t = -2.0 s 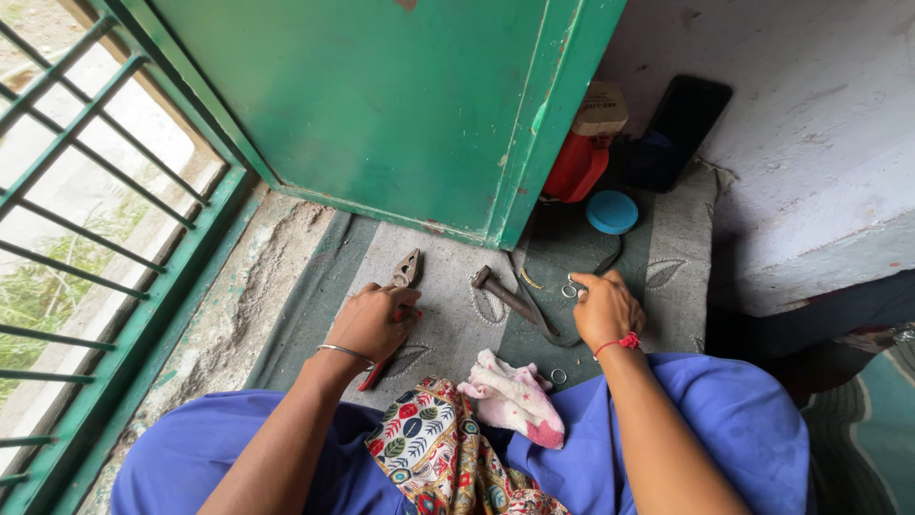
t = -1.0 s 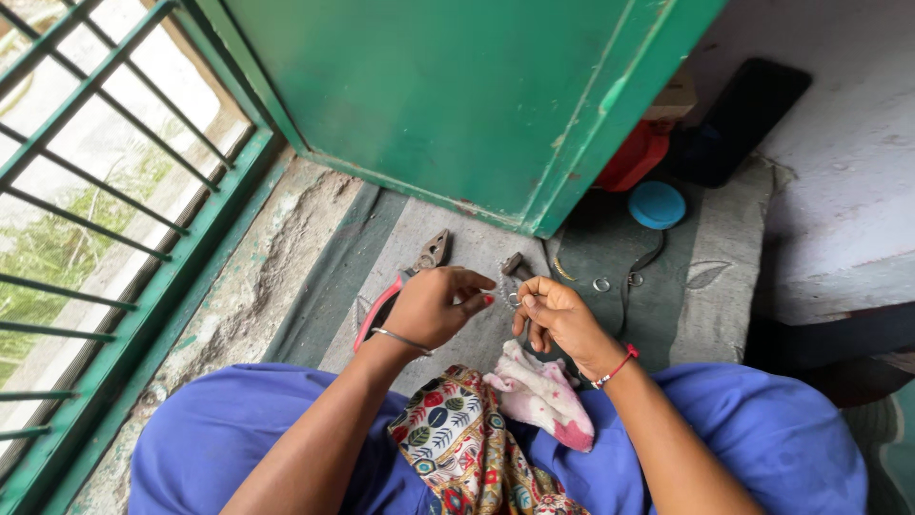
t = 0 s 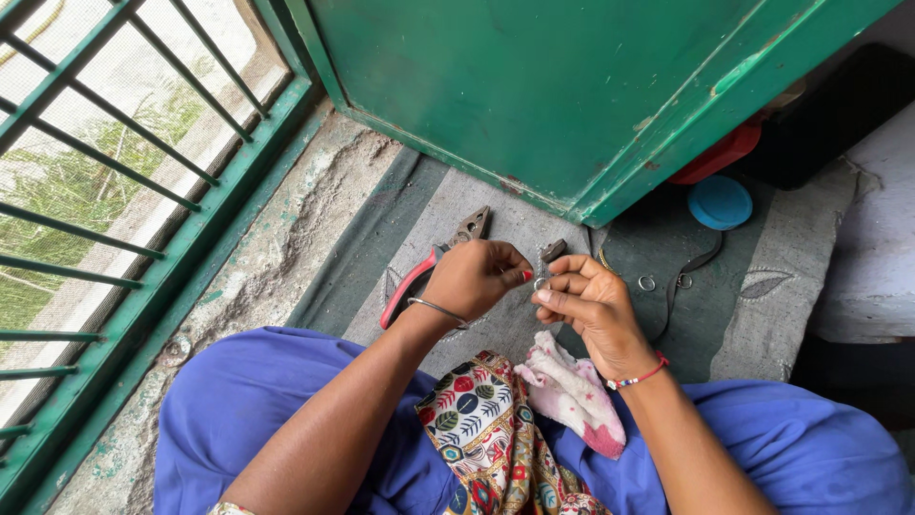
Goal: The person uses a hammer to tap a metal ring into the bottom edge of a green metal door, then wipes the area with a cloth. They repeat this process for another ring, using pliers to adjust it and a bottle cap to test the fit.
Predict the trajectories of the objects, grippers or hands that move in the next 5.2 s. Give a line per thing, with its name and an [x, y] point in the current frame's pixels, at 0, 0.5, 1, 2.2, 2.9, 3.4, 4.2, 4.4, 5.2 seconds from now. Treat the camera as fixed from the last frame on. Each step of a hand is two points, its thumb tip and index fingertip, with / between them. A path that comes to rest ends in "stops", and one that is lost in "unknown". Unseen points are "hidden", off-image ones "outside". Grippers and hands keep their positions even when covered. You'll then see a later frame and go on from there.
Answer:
small silver metal ring: [542, 285] [472, 319] [474, 312] [468, 314] [478, 310] [470, 311] stops
left hand: [522, 278]/[520, 272] [487, 237]/[490, 242] [470, 228]/[473, 234] [444, 214]/[445, 216] [464, 221]/[465, 223] [453, 218]/[454, 221] [444, 211]/[446, 216] [443, 210]/[443, 213] [428, 202]/[431, 203]
right hand: [546, 294]/[549, 273] [481, 328]/[478, 310] [481, 319]/[482, 304] [478, 320]/[479, 309] [488, 309]/[484, 303] [477, 312]/[475, 303] [477, 311]/[478, 306] [475, 309]/[477, 302] [473, 312]/[467, 301]

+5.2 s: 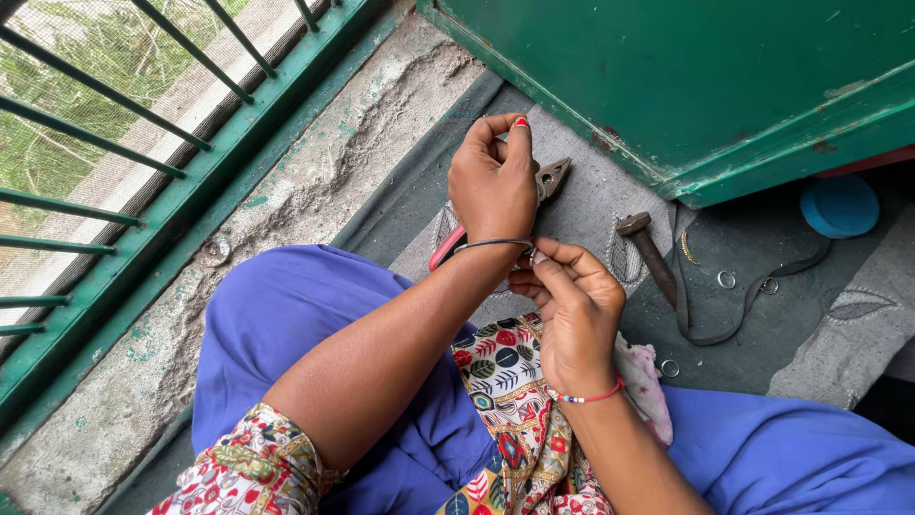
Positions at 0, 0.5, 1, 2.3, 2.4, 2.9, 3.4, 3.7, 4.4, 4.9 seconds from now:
left hand: [520, 123]/[520, 126] [519, 124]/[519, 128] [540, 133]/[539, 136] [551, 135]/[553, 140] [549, 134]/[551, 141] [542, 133]/[548, 138] [595, 173]/[599, 178] [595, 176]/[602, 179] [590, 177]/[591, 182] [581, 167]/[573, 168]
right hand: [543, 259]/[537, 246] [545, 255]/[539, 238] [545, 255]/[544, 249] [547, 264]/[539, 252] [538, 274]/[530, 256] [522, 271]/[532, 237] [530, 270]/[545, 254] [527, 270]/[542, 258] [526, 268]/[540, 258] [581, 278]/[601, 238]

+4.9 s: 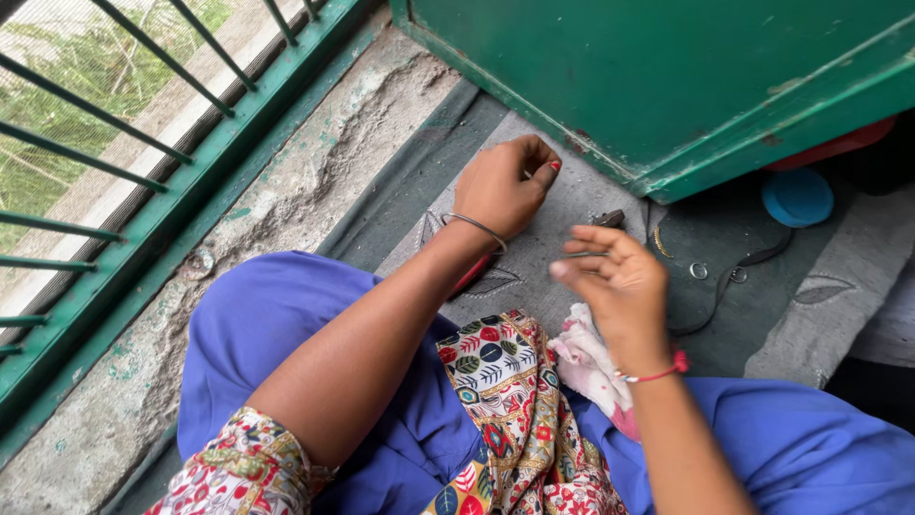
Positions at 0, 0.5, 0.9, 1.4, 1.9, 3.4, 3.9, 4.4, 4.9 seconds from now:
pink and white cloth: [589, 366] [589, 366] [589, 366] [577, 312] outside outside [589, 31] outside outside
left hand: [553, 168]/[546, 170] [564, 182]/[570, 173] [509, 91]/[520, 85] [471, 53]/[480, 45] outside outside outside outside outside
right hand: [558, 271]/[575, 233] [787, 246]/[789, 244] [622, 254]/[634, 248] [558, 305]/[599, 257] [599, 66]/[596, 8] [497, 26]/outside [590, 123]/[573, 68] [501, 34]/outside [477, 82]/[453, 36]

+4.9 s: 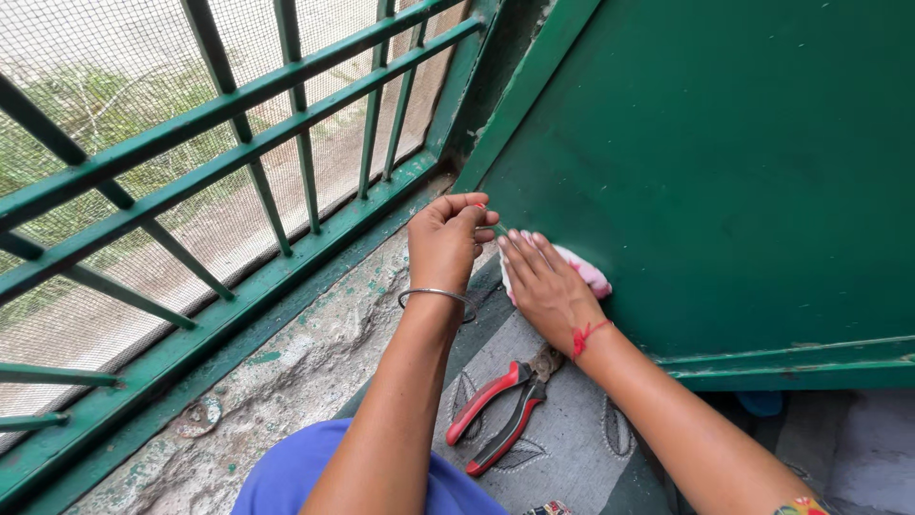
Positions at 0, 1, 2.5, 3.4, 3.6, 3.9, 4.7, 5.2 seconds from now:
pink and white cloth: [558, 272] [592, 255] [534, 432] [520, 445] [495, 463] [485, 463] [565, 445] [563, 433]
left hand: [477, 208]/[485, 201] [472, 206]/[480, 198] [516, 233]/[529, 225] [505, 232]/[517, 224] [507, 236]/[521, 228] [520, 247]/[530, 242] [552, 268]/[559, 268] [568, 282]/[577, 281]
right hand: [520, 287]/[509, 247] [565, 274]/[545, 235] [511, 380]/[502, 381] [486, 385]/[470, 367] [470, 395]/[459, 373] [473, 389]/[460, 377] [550, 388]/[550, 371] [545, 383]/[563, 380]

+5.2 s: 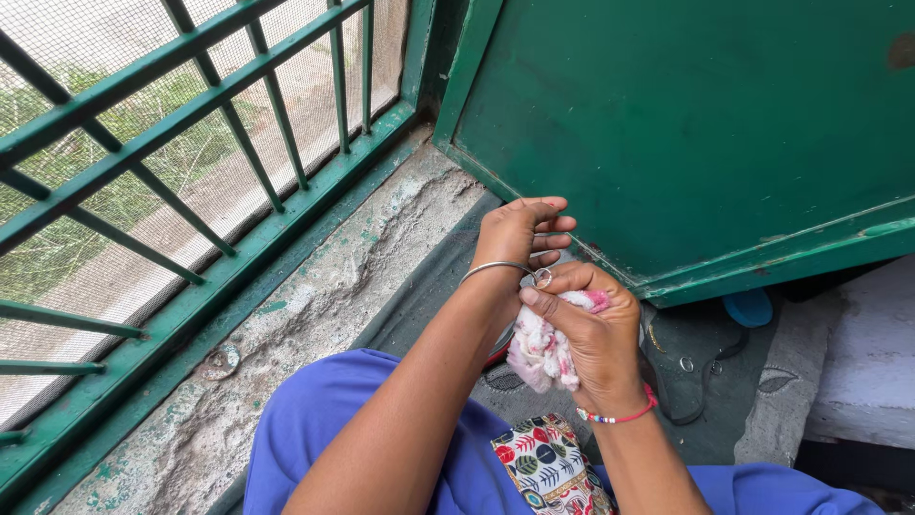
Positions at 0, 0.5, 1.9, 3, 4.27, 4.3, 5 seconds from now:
pink and white cloth: [549, 340] [547, 338] [631, 161] [564, 156] [580, 199] [576, 191] hidden
left hand: [550, 205]/[560, 204] [548, 203]/[560, 200] [483, 163]/[496, 159] [403, 154]/[416, 148] [577, 181]/[570, 176] [574, 171]/[565, 167] [587, 131]/[562, 140]
right hand: [530, 298]/[547, 292] [531, 291]/[541, 284] [604, 136]/[646, 115] [487, 164]/[489, 149] [713, 307]/[782, 231] [700, 302]/[769, 231] [620, 281]/[648, 231]

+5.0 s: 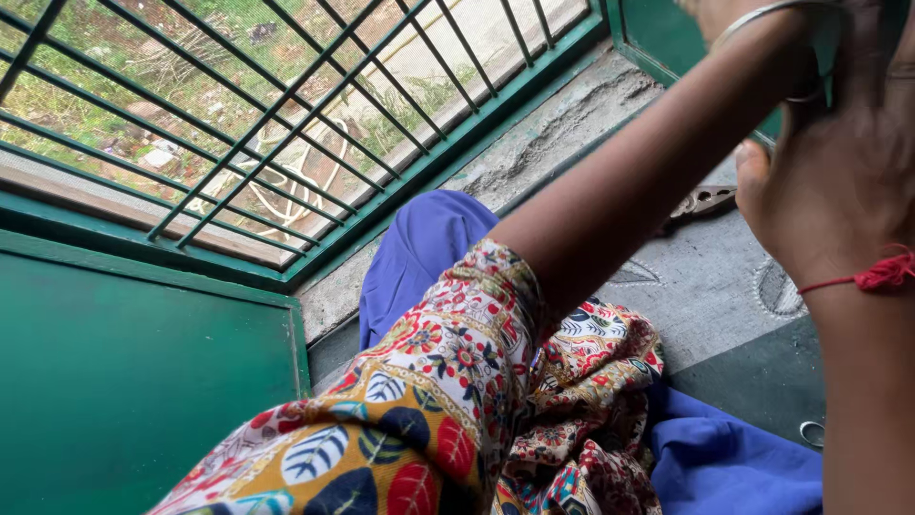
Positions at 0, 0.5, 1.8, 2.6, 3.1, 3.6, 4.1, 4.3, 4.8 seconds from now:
pink and white cloth: hidden hidden hidden outside outside outside [827, 102] outside [905, 122]
left hand: outside outside outside/[734, 12] outside outside [639, 68]/[643, 33] [591, 48]/[603, 34] [588, 53]/[600, 40] [600, 74]/[616, 66]
right hand: [771, 159]/[812, 84] [761, 164]/[808, 89] [770, 154]/[827, 77] [751, 186]/[810, 111] [736, 144]/outside outside [817, 154]/[767, 111] outside [901, 169]/[870, 114]

